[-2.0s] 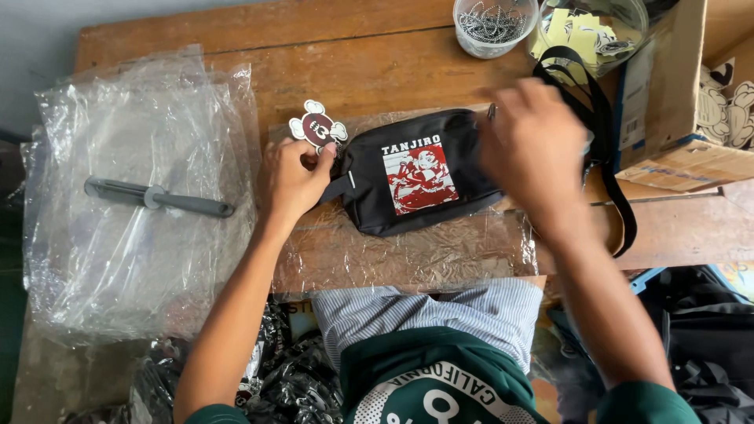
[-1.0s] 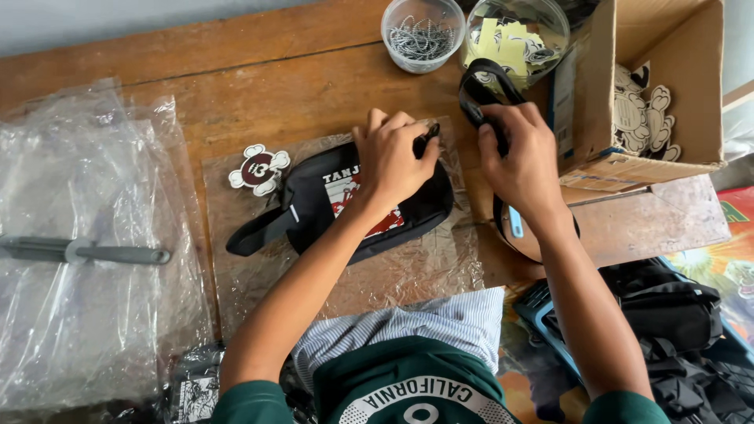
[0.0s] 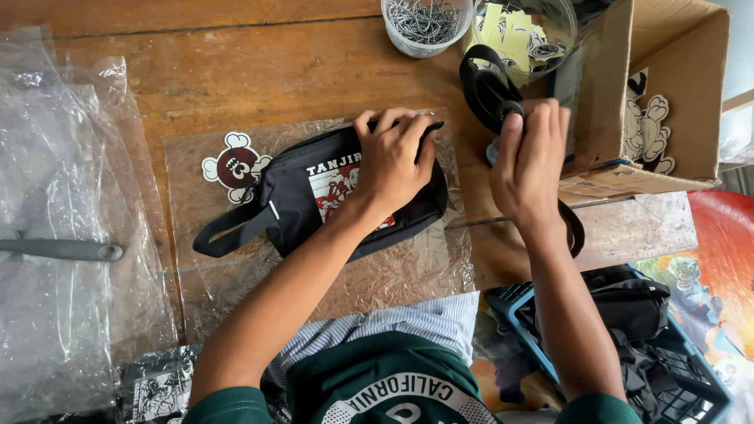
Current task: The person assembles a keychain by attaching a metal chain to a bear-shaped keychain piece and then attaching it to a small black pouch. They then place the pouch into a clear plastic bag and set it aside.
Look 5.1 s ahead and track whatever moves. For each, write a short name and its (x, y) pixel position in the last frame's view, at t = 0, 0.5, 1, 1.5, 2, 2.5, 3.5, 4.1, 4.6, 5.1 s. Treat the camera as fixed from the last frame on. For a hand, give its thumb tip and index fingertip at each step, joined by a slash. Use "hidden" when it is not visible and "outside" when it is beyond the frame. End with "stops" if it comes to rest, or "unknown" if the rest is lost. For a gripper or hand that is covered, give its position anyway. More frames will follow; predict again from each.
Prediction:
black Tanjiro pouch: (351, 191) (350, 192) (350, 193) (349, 187) (349, 193) (343, 211) (330, 221) (328, 212) (324, 212) (334, 211)
black shoulder strap: (501, 112) (511, 113) (524, 146) (526, 148) (505, 165) (505, 165) (448, 170) (450, 161) (448, 157) (457, 157)
left hand: (432, 135)/(435, 124) (431, 134)/(431, 128) (434, 134)/(429, 135) (431, 132)/(425, 134) (444, 132)/(444, 124) (296, 168)/(272, 166) (245, 186)/(239, 196) (249, 185)/(238, 173) (244, 190)/(239, 190) (250, 186)/(246, 189)
right hand: (509, 118)/(511, 129) (454, 125)/(475, 122) (449, 124)/(452, 125) (438, 143)/(446, 100) (546, 181)/(529, 169) (541, 208)/(520, 176) (239, 164)/(248, 170) (243, 168)/(226, 144) (236, 165)/(234, 161) (244, 164)/(245, 165)

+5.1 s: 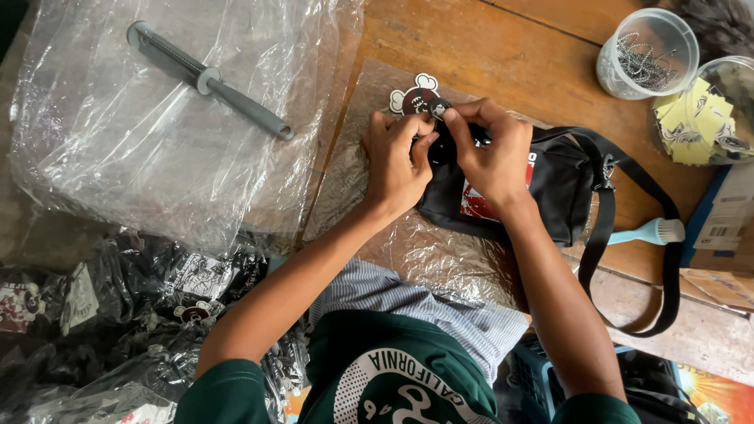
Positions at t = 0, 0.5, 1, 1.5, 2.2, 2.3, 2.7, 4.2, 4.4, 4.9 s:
black Tanjiro pouch: (504, 188) (506, 184) (505, 185) (513, 187) (511, 183) (512, 182) (501, 181) (513, 213) (514, 216) (531, 222)
black shoulder strap: (646, 194) (650, 194) (667, 196) (667, 196) (729, 178) (721, 165) (515, 108) (587, 162) (606, 183) (598, 184)
left hand: (433, 133)/(429, 134) (430, 136)/(421, 139) (435, 136)/(426, 134) (492, 155)/(497, 142) (500, 122)/(506, 129) (501, 124)/(507, 131) (494, 127)/(493, 133) (482, 220)/(486, 224) (476, 226)/(482, 238) (485, 244)/(478, 248)
right hand: (449, 111)/(449, 113) (442, 123)/(447, 127) (471, 154)/(480, 109) (591, 304)/(686, 250) outside outside (531, 109)/(538, 104) (546, 196)/(554, 190) (552, 187)/(566, 173) (510, 260)/(551, 184)

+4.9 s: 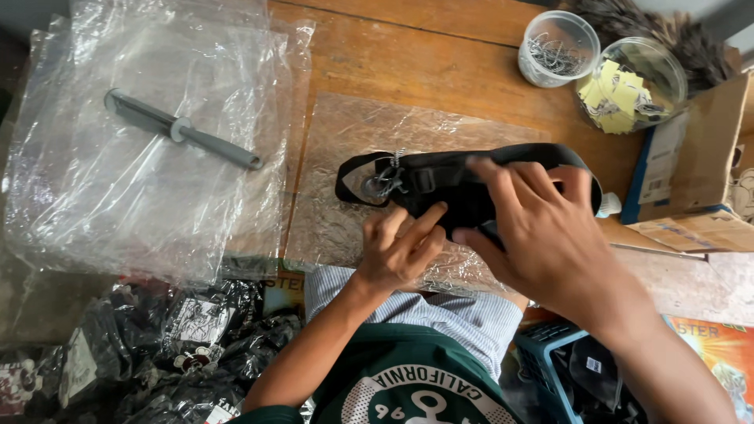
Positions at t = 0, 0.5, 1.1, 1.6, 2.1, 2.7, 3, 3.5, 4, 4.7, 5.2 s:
black Tanjiro pouch: (471, 198) (481, 200) (473, 184) (461, 179) (474, 194) (481, 186) (483, 196) (488, 200) (498, 201) (479, 199) (506, 180)
black shoulder strap: (518, 155) (476, 176) (429, 180) (436, 174) hidden hidden hidden hidden hidden hidden hidden
left hand: (440, 227)/(435, 232) (438, 213)/(446, 197) (429, 197)/(423, 206) (442, 225)/(438, 219) (443, 184)/(443, 165) (459, 164)/(475, 135) (460, 192)/(490, 164) (491, 167)/(494, 174) (511, 248)/(511, 183) (439, 188)/(461, 154) (502, 213)/(485, 165)
right hand: (460, 234)/(476, 162) (492, 255)/(531, 174) (481, 218)/(457, 211) (470, 208)/(476, 213) (435, 241)/(463, 208) (454, 224)/(450, 219) (464, 237)/(459, 228) (533, 221)/(555, 195) (526, 236)/(512, 223) (522, 194)/(521, 196) (544, 195)/(537, 173)

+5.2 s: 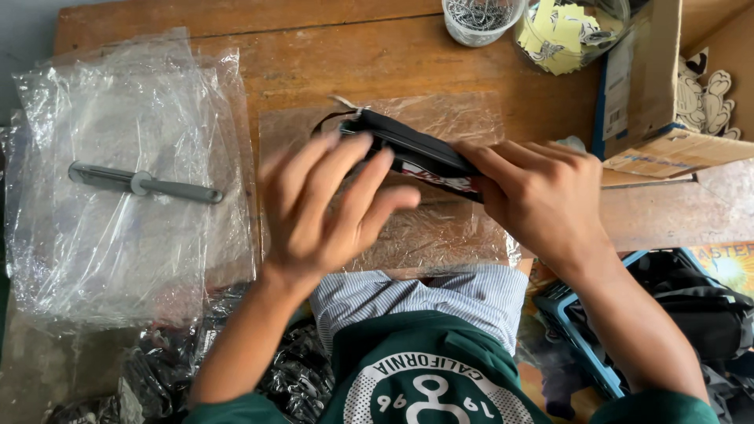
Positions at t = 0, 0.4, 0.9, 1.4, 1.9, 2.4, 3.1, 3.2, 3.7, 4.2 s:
black Tanjiro pouch: (426, 159) (510, 149) (576, 173) (591, 172) (552, 197) (542, 201) (533, 205) (532, 202) (527, 207) (494, 216)
bear-shaped keychain tag: hidden (444, 55) (667, 57) (692, 65) (656, 121) (644, 129) (639, 136) (639, 136) (629, 141) (588, 156)
clear plastic bag: (383, 188) (379, 177) (364, 140) (356, 135) (346, 124) (352, 131) (322, 117) (288, 132) (333, 136) (325, 129)
left hand: (416, 195)/(382, 154) (368, 223)/(344, 178) (300, 171)/(325, 126) (375, 187)/(363, 127) (397, 234)/(382, 188) (420, 217)/(407, 160) (242, 127)/(241, 98) (227, 169)/(222, 130) (351, 203)/(345, 196) (352, 190)/(343, 178)
right hand: (467, 165)/(454, 144) (591, 171)/(582, 163) (628, 199)/(625, 205) (635, 206)/(638, 191) (583, 234)/(599, 199) (572, 237)/(586, 209) (561, 243)/(578, 210) (559, 246)/(578, 210) (554, 253)/(569, 218) (520, 256)/(532, 228)

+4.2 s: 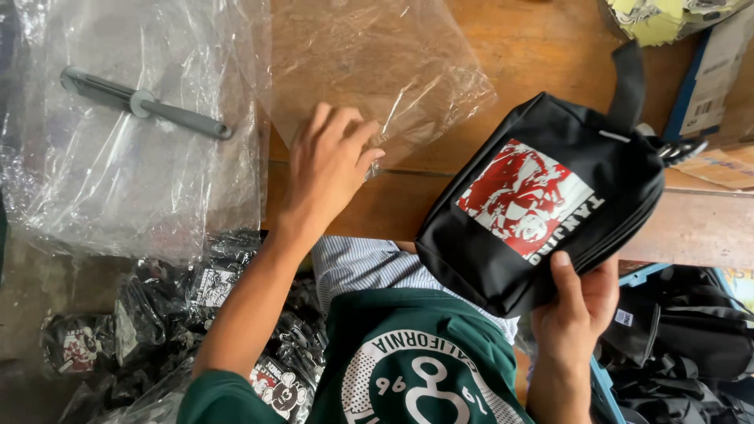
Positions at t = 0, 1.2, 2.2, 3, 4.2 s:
black Tanjiro pouch: (540, 203) (446, 217) (458, 170) (452, 161) (448, 148)
bear-shaped keychain tag: (674, 150) (539, 169) stops
clear plastic bag: (359, 71) (362, 63) (369, 78) (373, 75) (355, 53)
left hand: (381, 148)/(373, 132) (384, 132)/(386, 133) (355, 190)/(360, 183) (345, 200)/(349, 178) (482, 211)/(486, 140)
right hand: (562, 254)/(581, 224) (482, 243)/(485, 227) (470, 203)/(489, 198) (465, 223)/(479, 199) (543, 178)/(550, 127)

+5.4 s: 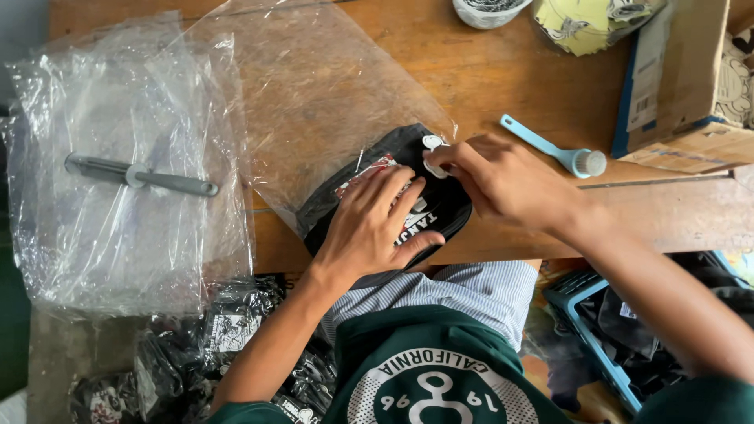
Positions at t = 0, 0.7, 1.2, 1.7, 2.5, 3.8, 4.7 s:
black Tanjiro pouch: (383, 200) (385, 199) (374, 196) (371, 188) (363, 184) (339, 143) (340, 137)
bear-shaped keychain tag: (436, 157) (450, 169) (430, 160) (427, 158) (425, 154) (403, 135) (397, 123)
clear plastic bag: (312, 106) (315, 102) (320, 102) (337, 98) (351, 110) (317, 82) (317, 80)
left hand: (441, 235)/(422, 175) (449, 242)/(446, 174) (423, 217)/(424, 164) (413, 203)/(409, 160) (275, 207)/(264, 188) (297, 222)/(265, 201) (380, 169)/(398, 145)
right hand: (455, 168)/(438, 161) (448, 139)/(447, 129) (469, 151)/(463, 147) (475, 168)/(471, 164) (380, 245)/(364, 193) (370, 198)/(346, 168) (452, 141)/(447, 130)

